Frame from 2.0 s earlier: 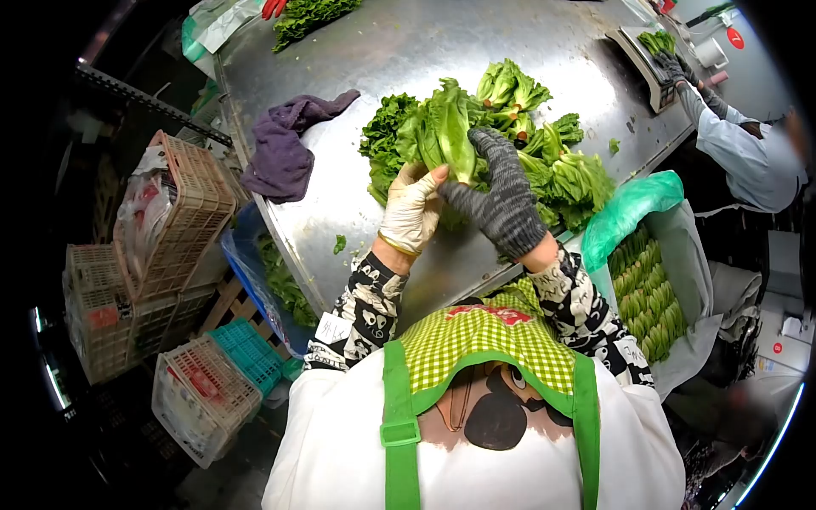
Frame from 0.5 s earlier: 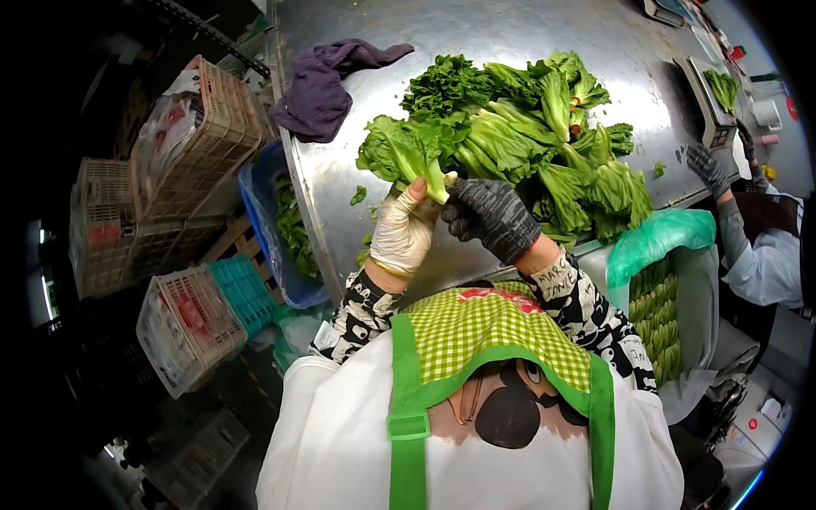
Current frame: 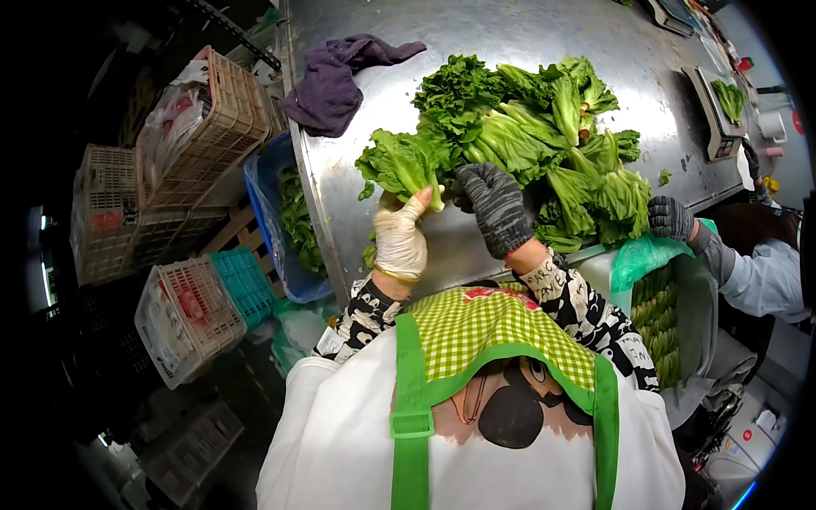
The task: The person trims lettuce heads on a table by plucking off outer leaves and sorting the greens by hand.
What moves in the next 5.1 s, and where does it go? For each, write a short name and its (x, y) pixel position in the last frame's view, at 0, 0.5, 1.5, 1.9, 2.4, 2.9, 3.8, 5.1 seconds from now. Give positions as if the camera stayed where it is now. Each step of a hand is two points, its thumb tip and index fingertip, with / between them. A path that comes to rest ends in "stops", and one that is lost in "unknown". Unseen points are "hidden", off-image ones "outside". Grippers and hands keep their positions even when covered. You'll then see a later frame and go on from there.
green lettuce head: (403, 166) (407, 170) (406, 167) (424, 150) (426, 150) (422, 156) (349, 150) (651, 101)
green lettuce head: (566, 107) (566, 107) (554, 90) (478, 129) (482, 136) (484, 140) (386, 108) (667, 109)
left hand: (429, 191)/(417, 171) (440, 194)/(419, 174) (452, 173)/(460, 156) (477, 155)/(485, 139) (466, 163)/(471, 160) (478, 162)/(484, 149) (442, 150)/(447, 132) (567, 179)/(562, 170)
right hand: (463, 173)/(456, 180) (454, 201)/(446, 182) (588, 122)/(578, 117) (527, 173)/(523, 150) (519, 178)/(511, 185) (508, 192)/(497, 187) (507, 237)/(520, 197) (669, 120)/(677, 116)

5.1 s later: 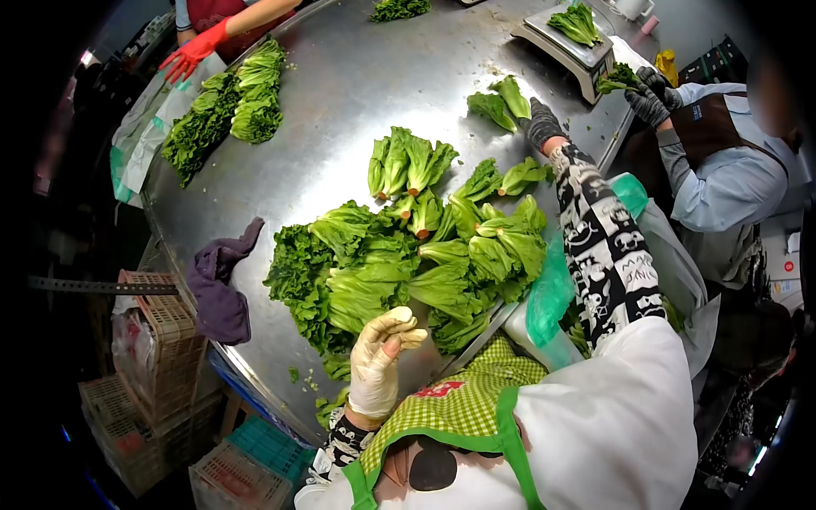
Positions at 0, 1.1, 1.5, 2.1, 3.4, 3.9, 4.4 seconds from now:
green lettuce head: hidden (393, 279) (395, 290) (338, 361) (334, 346) (315, 339) (307, 336)
green lettuce head: hidden hidden hidden hidden (340, 332) (339, 325) (308, 342)
left hand: (395, 339)/(400, 313) (380, 312)/(416, 284) (392, 318)/(399, 298) (355, 366)/(342, 339) (346, 351)/(352, 331) (346, 347)/(345, 333) (336, 349)/(335, 340)
right hand: (518, 115)/(525, 101) (456, 294)/(459, 269) (421, 330)/(421, 320) (407, 345)/(402, 337) (390, 358)/(390, 341) (391, 345)/(380, 332) (391, 328)/(391, 320)

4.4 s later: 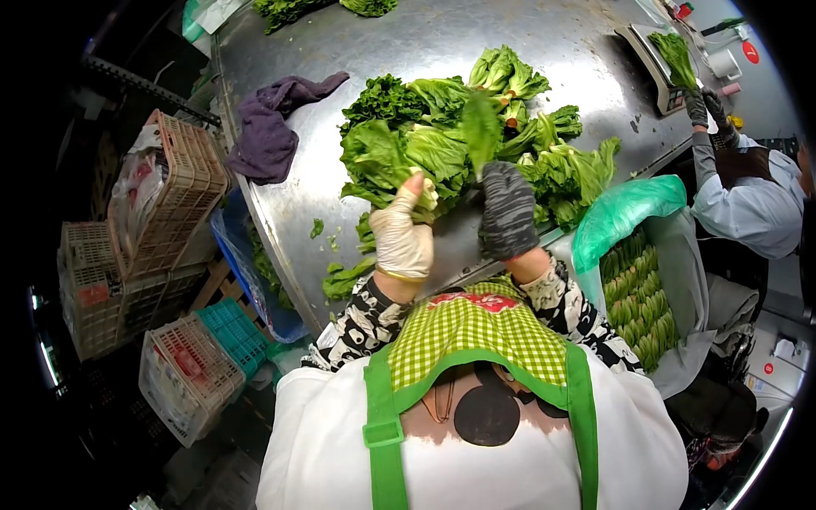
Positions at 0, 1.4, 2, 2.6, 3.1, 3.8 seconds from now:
green lettuce head: (380, 163) (468, 142) (605, 84) (610, 95) stops
green lettuce head: (389, 159) (486, 133) (611, 82) (616, 92) stops
green lettuce head: hidden hidden hidden (451, 154) (422, 166) (394, 167)
left hand: (414, 179)/(413, 172) (498, 193)/(479, 159) (488, 190)/(509, 151) (466, 166)/(473, 147) (427, 170)/(450, 157) (408, 185)/(425, 185)
right hand: (478, 179)/(476, 175) (500, 204)/(486, 183) (609, 100)/(610, 98) (598, 119)/(592, 105) (476, 186)/(464, 186) (461, 199)/(449, 185)

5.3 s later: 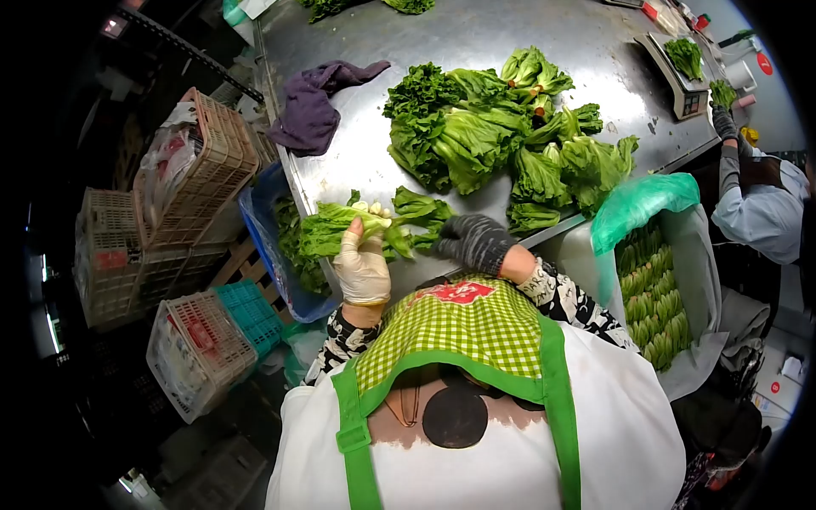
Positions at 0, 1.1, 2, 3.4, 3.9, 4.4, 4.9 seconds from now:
green lettuce head: (342, 229) (422, 189) (383, 196) (375, 199) (378, 182) (489, 118) (639, 96)
green lettuce head: (538, 176) (455, 173) (401, 173) (378, 193) (381, 176) (492, 116) (642, 95)
left hand: (355, 221)/(363, 206) (441, 200)/(448, 189) (408, 190)/(414, 180) (408, 199)/(401, 192) (393, 189)/(398, 169) (495, 176)/(483, 142) (486, 171)/(488, 159)
right hand: (438, 243)/(446, 237) (477, 184)/(472, 171) (442, 188)/(439, 194) (430, 191)/(431, 195) (439, 208)/(443, 177) (514, 162)/(508, 140) (644, 108)/(638, 110)

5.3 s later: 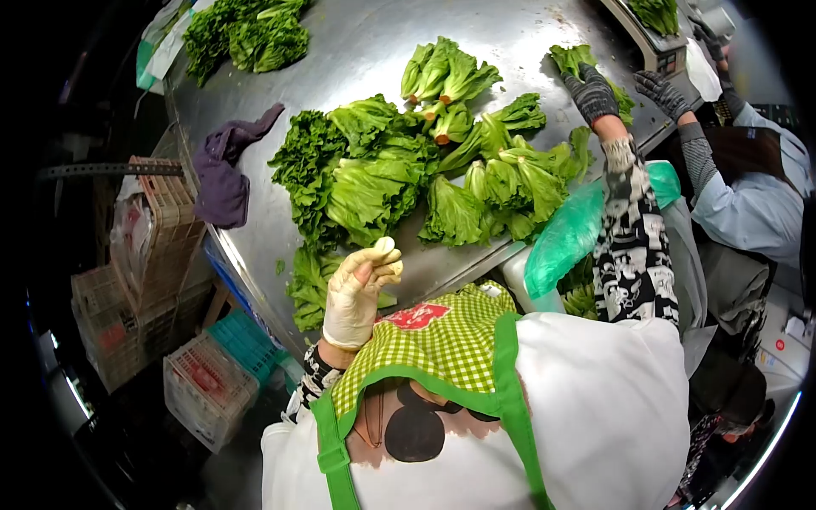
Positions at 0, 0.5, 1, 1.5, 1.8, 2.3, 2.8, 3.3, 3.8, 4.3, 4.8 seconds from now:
green lettuce head: (451, 212) (445, 223) (333, 256) (277, 284) (265, 299) (241, 303) (264, 266) (266, 279) (266, 282) (246, 309) (289, 248)
left hand: (365, 264)/(381, 246) (373, 282)/(387, 265) (344, 342)/(399, 310) (290, 292)/(292, 277) (276, 291)/(274, 278) (249, 291)/(245, 280) (263, 290)/(282, 276) (286, 291)/(290, 282) (289, 285)/(287, 270) (259, 305)/(272, 287) (307, 322)/(308, 241)
right hand: (564, 73)/(583, 63) (432, 211)/(446, 163) (359, 285)/(367, 240) (315, 286)/(319, 279) (306, 262)/(313, 257) (293, 303)/(283, 272) (315, 303)/(297, 287) (318, 297)/(312, 287) (321, 293)/(315, 277) (334, 275)/(336, 250) (355, 274)/(348, 250)

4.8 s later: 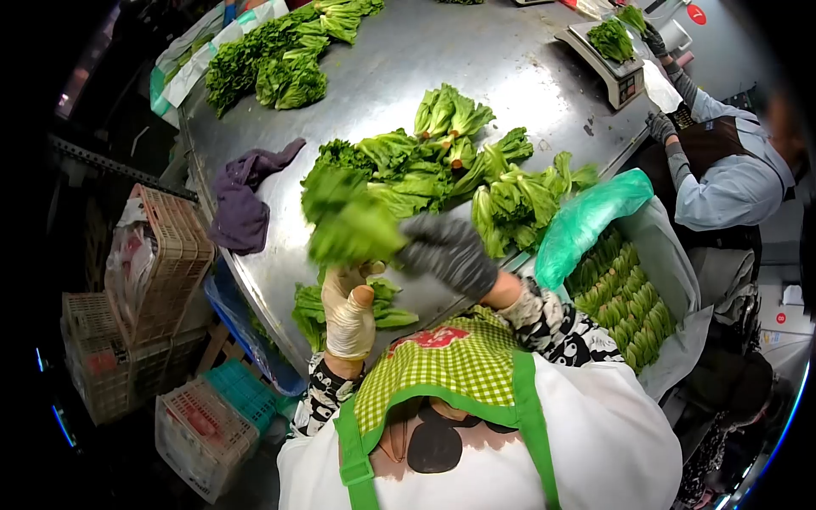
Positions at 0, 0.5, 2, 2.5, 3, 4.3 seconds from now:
green lettuce head: (353, 223) (554, 93) (525, 127) hidden hidden hidden
green lettuce head: hidden hidden (383, 242) (384, 247) (382, 243) (365, 286)
green lettuce head: hidden hidden (481, 217) (481, 217) (481, 217) (501, 232)
left hand: (365, 294)/(355, 234) (395, 254)/(396, 239) (383, 259)/(401, 244) (402, 262)/(407, 256) (410, 255)/(404, 239) (333, 273)/(395, 244)
right hand: (405, 256)/(398, 235) (560, 112)/(563, 109) (438, 265)/(441, 238) (421, 265)/(418, 255) (416, 257)/(415, 247) (486, 197)/(486, 196)

